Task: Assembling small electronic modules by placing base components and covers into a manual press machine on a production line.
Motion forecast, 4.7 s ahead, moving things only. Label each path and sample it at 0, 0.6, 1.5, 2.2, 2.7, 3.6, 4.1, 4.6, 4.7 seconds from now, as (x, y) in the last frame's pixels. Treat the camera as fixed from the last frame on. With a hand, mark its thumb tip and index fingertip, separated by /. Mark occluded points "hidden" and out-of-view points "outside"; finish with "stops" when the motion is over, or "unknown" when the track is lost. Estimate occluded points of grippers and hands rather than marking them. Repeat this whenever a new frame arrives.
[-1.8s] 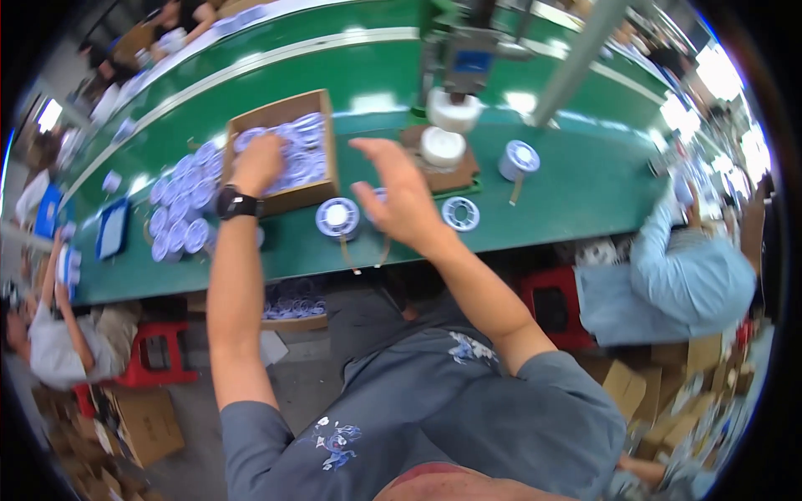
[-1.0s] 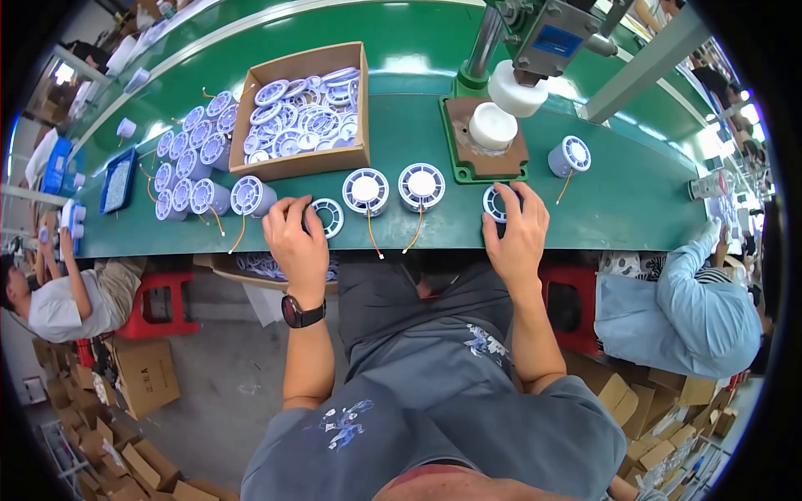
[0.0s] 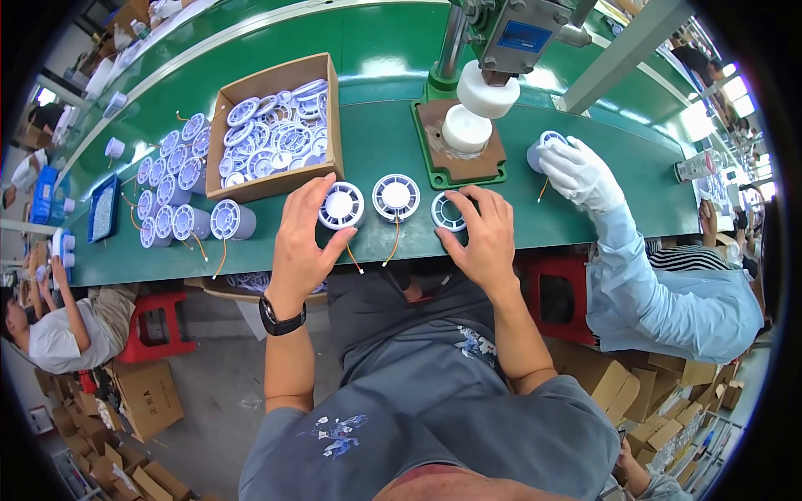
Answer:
lavender cylindrical module with wire: (340, 207) (339, 206) (339, 207) (329, 209) (317, 204) stops
lavender cylindrical module with wire: (396, 198) (396, 198) (394, 198) (415, 207) (447, 206) (436, 123) (469, 119) (460, 126) (464, 127)
spoked plastic ring cover: (340, 204) (338, 204) (338, 206) (325, 206) (314, 202) stops
spoked plastic ring cover: (451, 210) (419, 196) (393, 196) (410, 204) (446, 204) (430, 119) hidden hidden hidden
metal press lever with red knob: (583, 11) (583, 11) (583, 11) (583, 11) (583, 11) (583, 11) outside (627, 37) (635, 101)
left hand: (350, 228)/(332, 177) (354, 226)/(325, 179) (355, 227)/(326, 177) (332, 225)/(314, 180) (298, 239)/(262, 202) (454, 133)/(431, 92) (469, 126)/(454, 91) (473, 138)/(460, 101) (474, 138)/(460, 102)
right hand: (444, 231)/(452, 196) (411, 225)/(423, 172) (383, 222)/(399, 172) (397, 231)/(416, 171) (493, 199)/(511, 162) (494, 182)/(501, 156) unknown

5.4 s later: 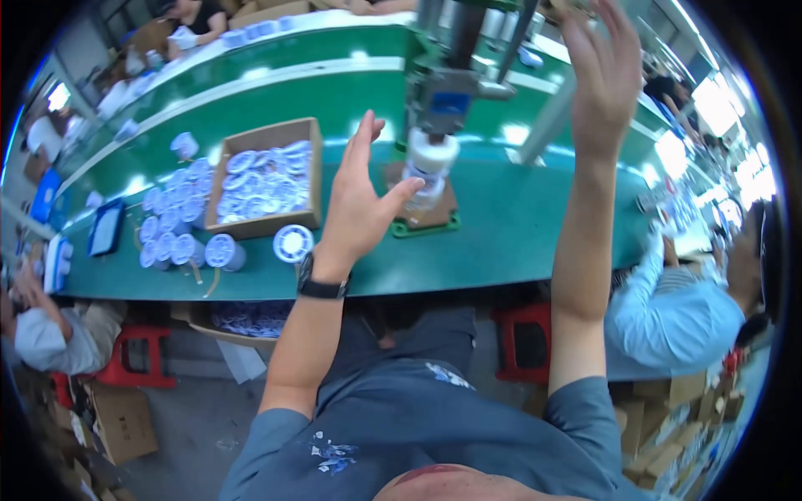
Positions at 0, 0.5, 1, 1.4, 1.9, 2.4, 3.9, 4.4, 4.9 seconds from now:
lavender cylindrical module with wire: (293, 244) (293, 244) (293, 244) (293, 244) (296, 247) (370, 248) (422, 181) (424, 179) (427, 176)
lavender cylindrical module with wire: (425, 183) (430, 186) (473, 180) (503, 202) stops
lavender cylindrical module with wire: (184, 147) (194, 145) (227, 108) (263, 259) (262, 252) stops
spoked plastic ring cover: (292, 243) (292, 243) (292, 243) (292, 243) (295, 245) (369, 246) hidden hidden hidden
spoked plastic ring cover: hidden hidden (476, 180) (508, 198) (508, 198) (508, 198) (508, 198) (508, 198) hidden
metal press lever with red knob: (516, 38) (516, 38) (516, 38) (516, 38) (516, 38) (516, 38) hidden (521, 159) (518, 130)
left hand: (408, 176)/(371, 114) (189, 145)/(183, 126) (225, 124)/(232, 86) (279, 274)/(266, 238) (284, 302)/(262, 275) (377, 256)/(361, 213) (436, 193)/(423, 156) unknown
right hand: (579, 38)/(583, 12) (418, 199)/(451, 156) (456, 195)/(493, 162) (508, 218)/(533, 192) (305, 267)/(306, 214) (373, 268)/(382, 211) unknown

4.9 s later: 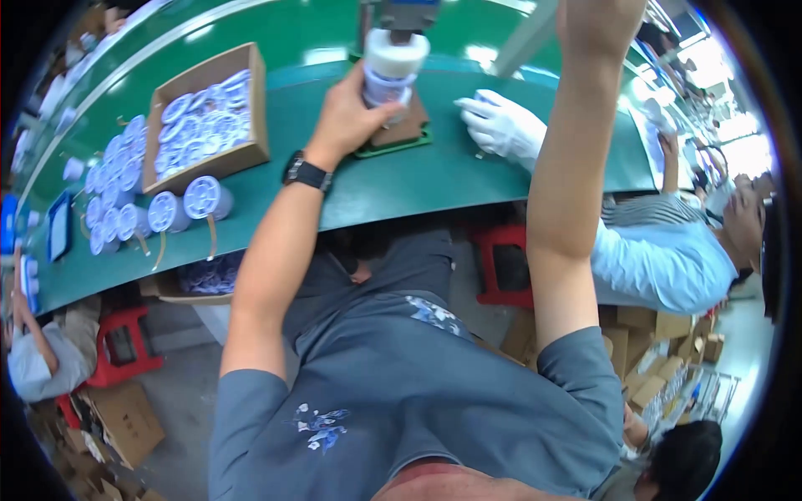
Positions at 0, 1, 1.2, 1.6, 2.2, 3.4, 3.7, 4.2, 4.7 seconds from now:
lavender cylindrical module with wire: (388, 88) (503, 104) stops
lavender cylindrical module with wire: (168, 213) (238, 181) (283, 163) (290, 166) stops
lavender cylindrical module with wire: (208, 198) (285, 172) (325, 158) (333, 157) (329, 163) stops
metal press lever with red knob: (504, 25) outside stops
left hand: (407, 108)/(387, 61) (291, 197)/(257, 168) (325, 189)/(296, 155) (302, 189)/(283, 152) (200, 145)/(199, 130) (202, 151)/(201, 141) (193, 141)/(191, 138) (186, 137)/(184, 138) (217, 186)/(216, 166)

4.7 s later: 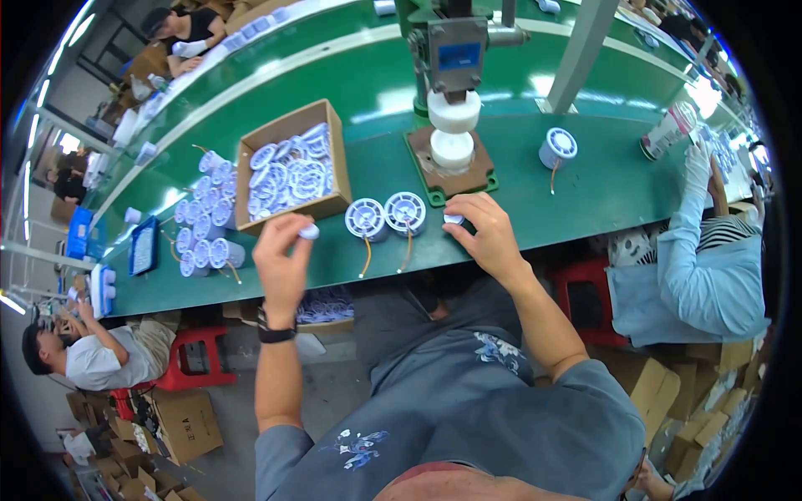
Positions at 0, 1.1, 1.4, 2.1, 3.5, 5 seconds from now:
small white round cap: (454, 218) (401, 211) stops
small white round cap: (308, 232) (362, 218) (364, 214) (365, 218) (360, 225) (360, 225)
left hand: (304, 232)/(302, 214) (368, 232)/(365, 215) (363, 226)/(361, 211) (376, 243)/(366, 217) (298, 202)/(284, 184) (347, 265)/(333, 239)
right hand: (447, 228)/(450, 213) (401, 226)/(408, 212) (402, 226)/(409, 211) (405, 226)/(406, 208) (369, 179)/(360, 161) (479, 248)/(475, 231)

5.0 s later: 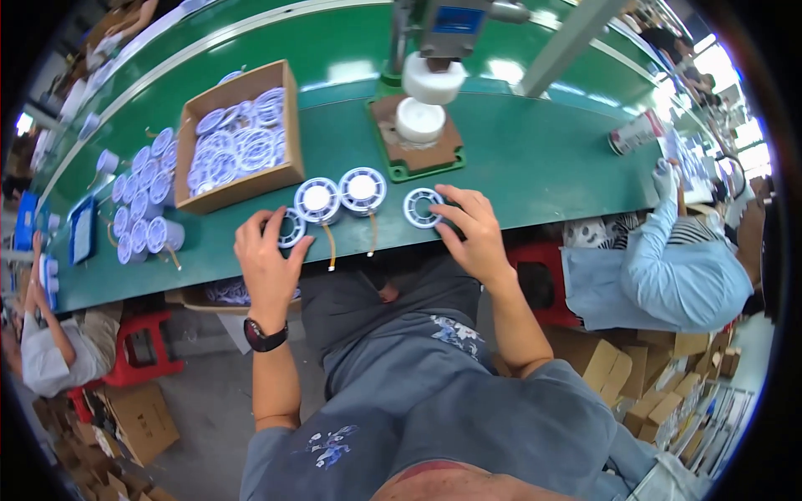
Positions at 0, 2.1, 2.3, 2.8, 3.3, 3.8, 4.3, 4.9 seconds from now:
lavender cylindrical module with wire: (318, 202) (282, 210) stops
lavender cylindrical module with wire: (232, 78) (232, 78) (232, 78) (232, 78) (232, 78) (332, 64) (213, 209) (220, 218)
small white round cap: (317, 198) (277, 207) stops
spoked plastic ring cover: (287, 228) (277, 207) stops
spoked plastic ring cover: (424, 208) (431, 203) (390, 189) (366, 189) (365, 184) (354, 189) (360, 184) (364, 182)
left hand: (298, 241)/(284, 212) (297, 229)/(259, 173) (300, 229)/(262, 175) (302, 230)/(266, 178) (244, 163)/(215, 114) (333, 74)/(342, 48) (219, 223)/(200, 188) (215, 245)/(211, 241)
right hand: (442, 227)/(440, 209) (433, 232)/(427, 190) (381, 221)/(390, 169) (359, 217)/(371, 164) (350, 216)/(361, 158) (343, 221)/(353, 160) (352, 213)/(369, 155) (236, 274)/(215, 241)

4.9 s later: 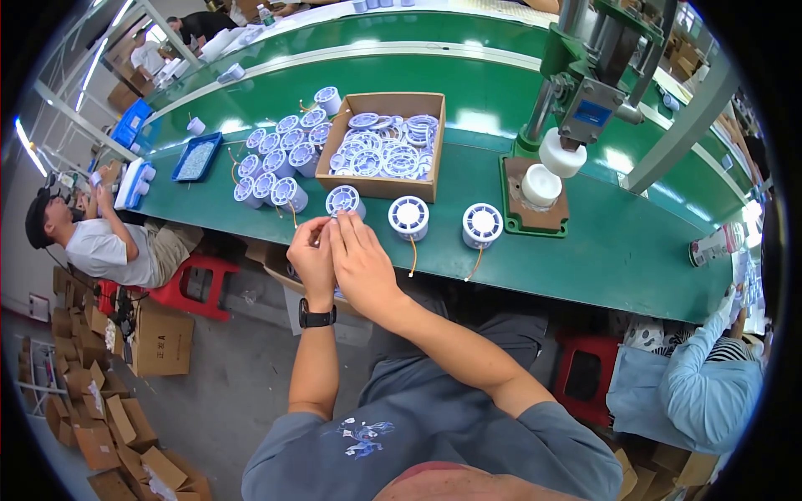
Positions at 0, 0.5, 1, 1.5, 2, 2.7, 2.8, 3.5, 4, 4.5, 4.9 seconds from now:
lavender cylindrical module with wire: (409, 218) (409, 218) (409, 218) (409, 218) (409, 218) (409, 218) (409, 218) (409, 218) (409, 218) (401, 216) (437, 218)
lavender cylindrical module with wire: (482, 225) (482, 225) (479, 223) (495, 247) (496, 215) (535, 178) (543, 180) (540, 184) (541, 180) (545, 174) (616, 224)
small white round cap: (482, 222) (482, 222) (478, 221) (495, 244) (494, 211) hidden hidden hidden hidden hidden (619, 219)
small white round cap: (409, 214) (409, 214) (409, 214) (409, 214) (409, 214) (409, 214) (409, 214) (409, 214) (409, 214) (398, 212) (432, 213)
spoked plastic ring cover: (409, 214) (409, 214) (409, 214) (409, 214) (409, 214) (409, 214) (409, 214) (409, 214) (409, 214) (398, 212) (432, 213)
spoked plastic ring cover: (482, 222) (482, 222) (478, 221) (495, 244) (494, 211) hidden hidden hidden hidden hidden (619, 219)
metal press lever with red knob: (654, 53) (654, 53) (654, 53) (654, 53) (654, 53) (654, 53) (654, 53) (633, 185) (624, 99) (634, 85) (634, 85)
left hand: (328, 225)/(325, 221) (323, 246)/(312, 230) (452, 272)/(428, 219) (498, 268)/(488, 226) (505, 233)/(489, 192) (544, 182)/(538, 152) (547, 184)/(541, 154) (548, 198)/(540, 158) (540, 198)/(524, 145) (411, 229)/(391, 194) (450, 229)/(431, 189)
right hand: (341, 255)/(335, 221) (423, 294)/(415, 261) (465, 248)/(493, 200) (484, 267)/(519, 218) (531, 268)/(570, 230) (652, 70)/(670, 57) unknown

